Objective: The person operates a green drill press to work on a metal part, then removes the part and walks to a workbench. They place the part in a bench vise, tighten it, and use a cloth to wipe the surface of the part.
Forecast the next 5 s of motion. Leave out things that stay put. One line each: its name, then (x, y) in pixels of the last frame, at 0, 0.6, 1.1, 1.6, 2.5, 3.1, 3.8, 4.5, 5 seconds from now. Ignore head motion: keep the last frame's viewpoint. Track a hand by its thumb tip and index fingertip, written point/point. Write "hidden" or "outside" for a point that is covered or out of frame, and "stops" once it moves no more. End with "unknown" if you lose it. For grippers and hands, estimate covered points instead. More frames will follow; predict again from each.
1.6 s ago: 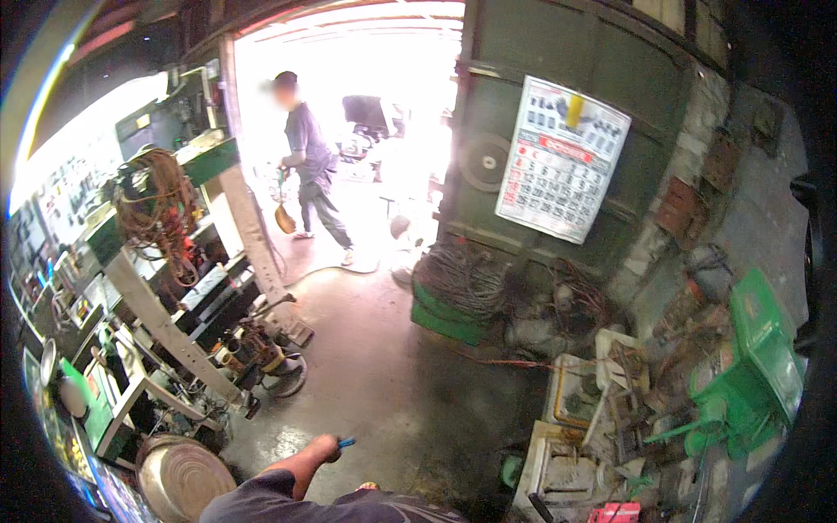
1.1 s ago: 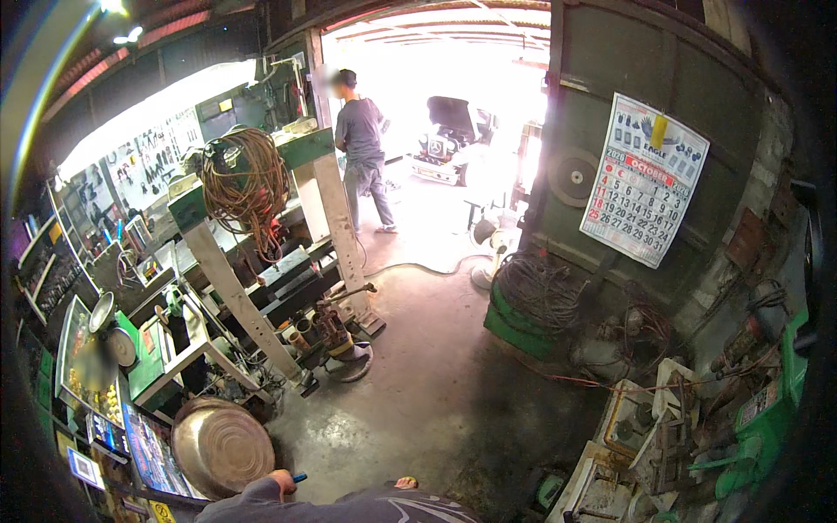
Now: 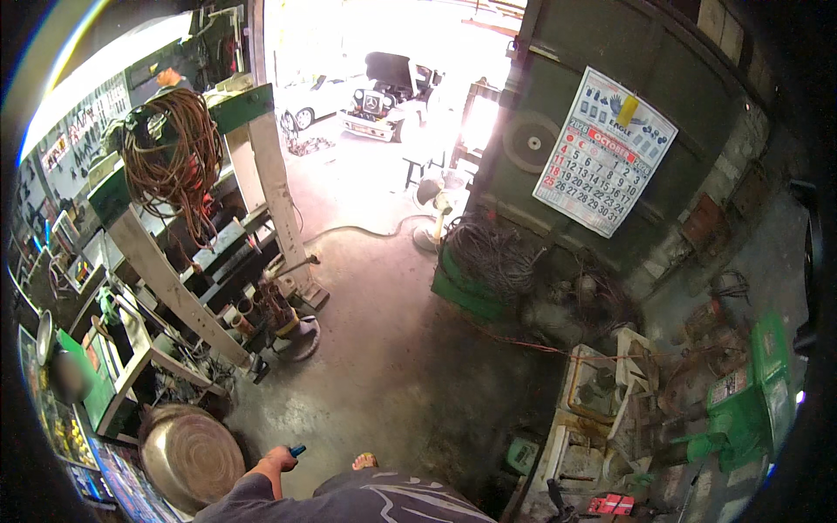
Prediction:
blue-handled screwdriver: (296, 451) (342, 366) (301, 289) (319, 194) (286, 142) (227, 130) (168, 172) (131, 222) (89, 261)
round metal pulley: hidden hidden (431, 209) (401, 123) hidden hidden hidden (91, 191) (71, 252)
left hand: (293, 464)/(290, 461) (337, 374)/(336, 373) (307, 293)/(297, 292) (322, 195)/(315, 197) (289, 142)/(285, 146) (230, 126)/(229, 132) (171, 168)/(169, 176) (132, 218)/(133, 223) (89, 256)/(91, 262)
right hand: (501, 447)/(497, 451) (509, 417)/(507, 425) (432, 214)/(430, 214) (399, 127)/(399, 125) (343, 123)/(345, 125) (269, 123)/(270, 125) (184, 146)/(183, 148) (93, 187)/(88, 195) (74, 250)/(67, 257)

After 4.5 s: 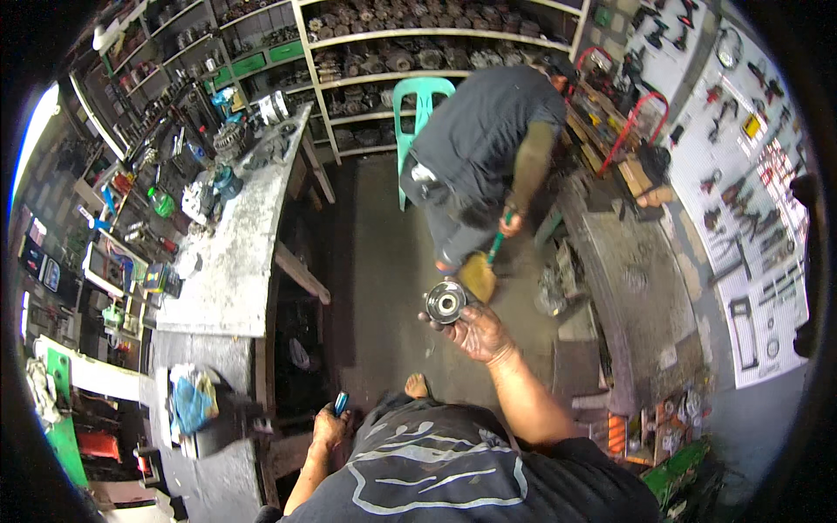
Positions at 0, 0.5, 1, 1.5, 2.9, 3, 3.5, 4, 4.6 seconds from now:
blue-handled screwdriver: (340, 404) (293, 265) (266, 215) (256, 208) stops
round metal pulley: (446, 302) (389, 195) (329, 119) (299, 117) (299, 119) (299, 121) (297, 115) (298, 119) (302, 123)
left hand: (347, 411)/(336, 408) (301, 269)/(291, 273) (266, 218)/(259, 221) (268, 208)/(248, 206) stops
right hand: (466, 311)/(447, 282) (387, 208)/(380, 184) (323, 126)/(327, 117) (297, 121)/(296, 116) (298, 125)/(294, 118) (299, 126)/(294, 119) (295, 120)/(293, 115) (298, 126)/(295, 116) (301, 124)/(298, 120)

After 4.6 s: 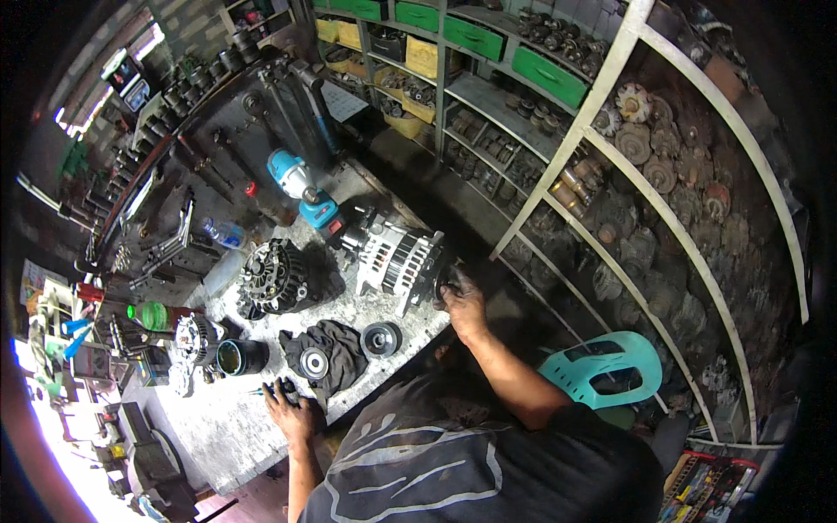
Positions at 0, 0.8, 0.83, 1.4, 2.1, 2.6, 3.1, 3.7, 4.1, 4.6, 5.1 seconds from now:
round metal pulley: (446, 284) (434, 283) (434, 282) (489, 301) (438, 323) (322, 399) (284, 465) outside (181, 513) (155, 482) (139, 497)
round blue and white cloth pad: hidden hidden hidden hidden hidden (155, 513) (155, 513) (155, 513) (155, 513) (163, 493) (152, 487)
left hand: (299, 402)/(276, 380) (293, 401)/(269, 379) (293, 401)/(269, 379) (299, 404)/(269, 383) (309, 409)/(287, 393) (320, 404)/(302, 385) (284, 475)/(287, 462) outside outside/(179, 519) (149, 503)/(145, 503) (148, 508)/(144, 495)
right hand: (441, 289)/(449, 265) (419, 301)/(439, 263) (419, 301)/(438, 263) (516, 297)/(468, 293) (459, 320)/(422, 315) (326, 404)/(326, 396) (292, 474)/(270, 459) outside (185, 510)/(182, 506) (157, 484)/(153, 479) (156, 513)/(144, 508)

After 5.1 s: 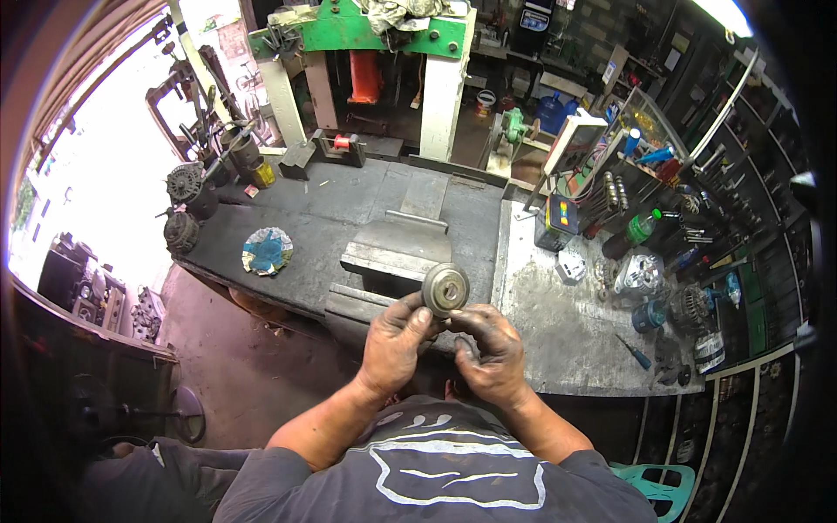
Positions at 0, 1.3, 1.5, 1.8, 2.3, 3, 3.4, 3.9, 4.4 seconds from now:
round metal pulley: (446, 289) (458, 307) (462, 308) (453, 287) (440, 287) (445, 288) (443, 281) (441, 283) (435, 280)
steel vise handle: (370, 383) (370, 383) (370, 383) (370, 383) (377, 380) (317, 358) (333, 363) (303, 341) (456, 384)
left hand: (431, 316)/(436, 293) (435, 318)/(455, 293) (438, 321)/(450, 292) (329, 313)/(324, 293) (359, 363)/(370, 369) (338, 385)/(329, 360) (367, 393)/(365, 372) (344, 388)/(346, 356) (398, 408)/(406, 379)
right hand: (459, 341)/(453, 315) (486, 319)/(471, 309) (482, 319)/(473, 305) (469, 297)/(467, 283) (458, 289)/(455, 277) (465, 293)/(463, 281) (464, 281)/(460, 274) (461, 284)/(458, 275) (456, 284)/(454, 274)

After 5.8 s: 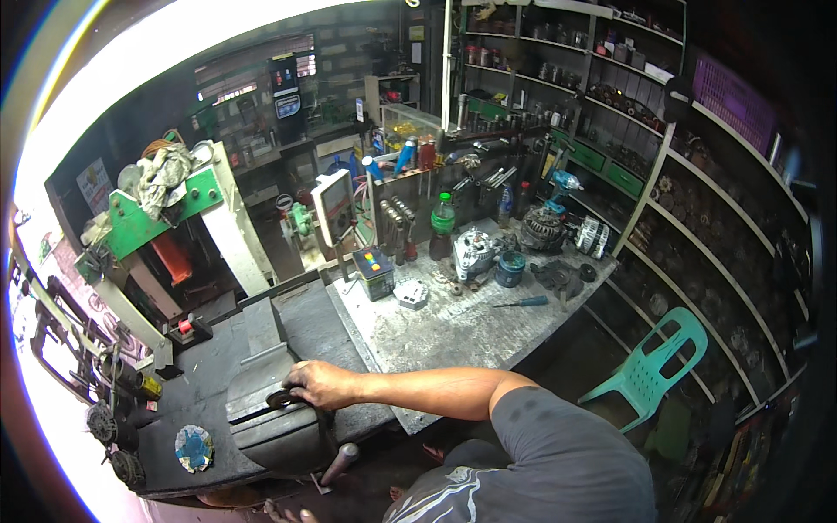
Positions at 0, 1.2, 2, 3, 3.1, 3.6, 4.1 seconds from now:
left hand: (318, 504)/(281, 491) (397, 451)/(381, 463) (385, 468)/(377, 460) (415, 397)/(396, 396) (412, 400)/(393, 399) (414, 401)/(397, 402) (415, 401)/(401, 396)
right hand: (292, 394)/(286, 385) (471, 275)/(464, 272) (472, 393)/(468, 383) (526, 285)/(527, 288) stops

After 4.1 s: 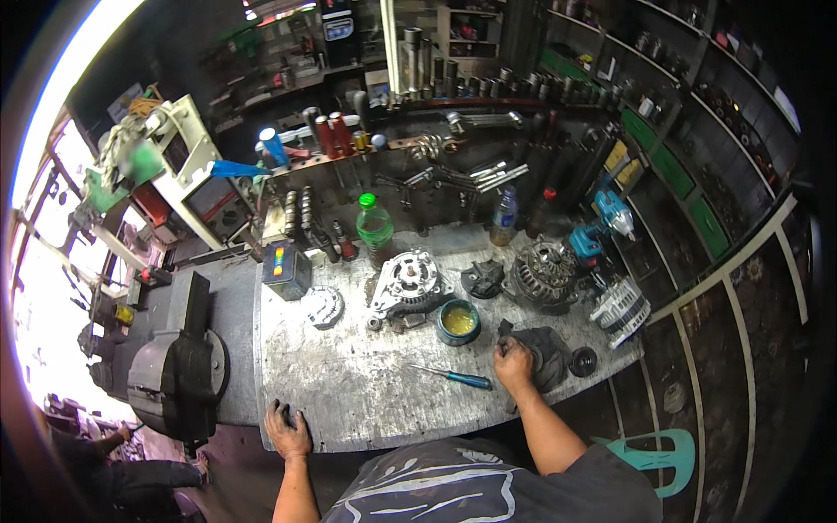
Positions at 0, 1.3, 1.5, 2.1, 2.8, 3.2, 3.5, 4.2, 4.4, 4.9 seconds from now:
flat metal file: hidden hidden hidden hidden hidden (138, 189) (127, 168) (116, 438) (120, 442) (150, 452)
left hand: (300, 416)/(285, 407) (305, 402)/(294, 398) (304, 425)/(285, 417) outside unknown
right hand: (497, 347)/(502, 344) (488, 351)/(497, 341) (490, 333)/(500, 322) (191, 398)/(170, 380) (102, 232)/(113, 214) (132, 175)/(136, 173) (127, 160)/(132, 158) (121, 446)/(117, 437) (125, 454)/(123, 444) (160, 475)/(156, 459)

